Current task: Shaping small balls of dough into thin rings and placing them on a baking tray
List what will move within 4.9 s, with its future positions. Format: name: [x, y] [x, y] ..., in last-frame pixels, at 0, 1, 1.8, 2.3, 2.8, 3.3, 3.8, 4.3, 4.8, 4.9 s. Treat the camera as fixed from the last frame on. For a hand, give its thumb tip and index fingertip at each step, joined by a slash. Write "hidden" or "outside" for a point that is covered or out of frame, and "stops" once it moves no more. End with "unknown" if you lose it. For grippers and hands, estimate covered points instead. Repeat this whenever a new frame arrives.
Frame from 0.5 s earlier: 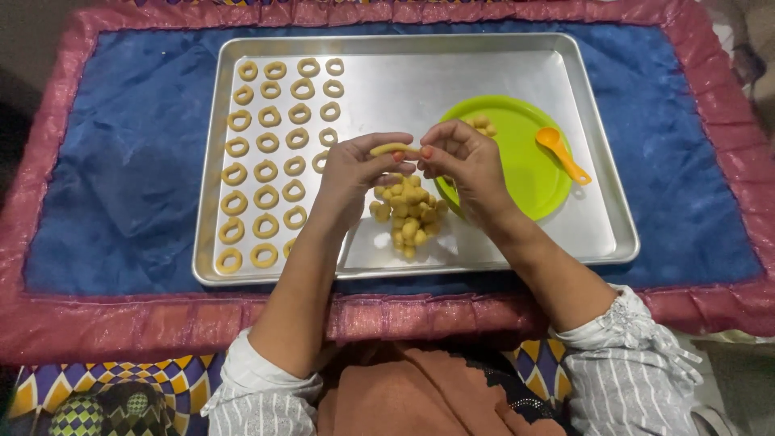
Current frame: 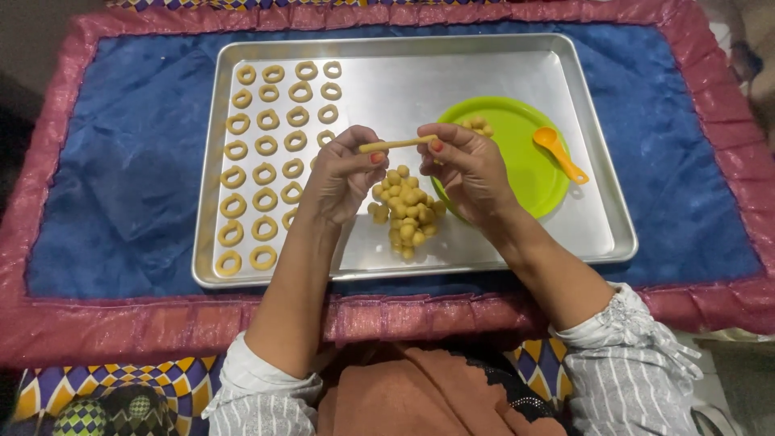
yellow dough piece: [398, 143] [407, 151] [320, 178] [323, 190] [319, 189] stops
yellow dough piece: hidden hidden hidden hidden hidden hidden [388, 167] [363, 171] [374, 162] [376, 161]
left hand: [378, 155]/[373, 138] [400, 153]/[393, 143] [313, 186]/[310, 172] [313, 188]/[313, 183] [349, 136]/[341, 118] [404, 128]/[398, 114] [336, 111]/[404, 95] [295, 121]/[364, 78] [299, 124]/[368, 83] [302, 127]/[375, 84]
right hand: [431, 143]/[422, 130] [417, 141]/[416, 130] [323, 176]/[326, 167] [325, 180]/[322, 176] [398, 175]/[386, 171] [393, 175]/[405, 173] [392, 165]/[387, 157] [357, 223]/[360, 160] [341, 275]/[349, 174] [353, 227]/[380, 129]

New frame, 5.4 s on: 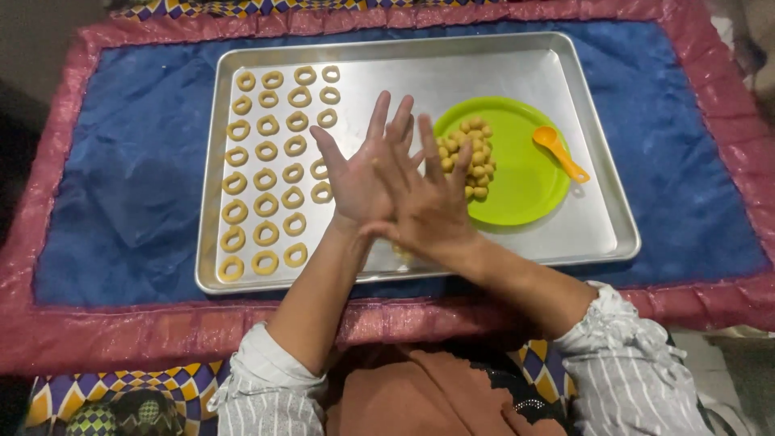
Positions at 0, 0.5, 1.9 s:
right hand: [355, 233]/[375, 147] [375, 223]/[390, 127] [362, 258]/[353, 169]

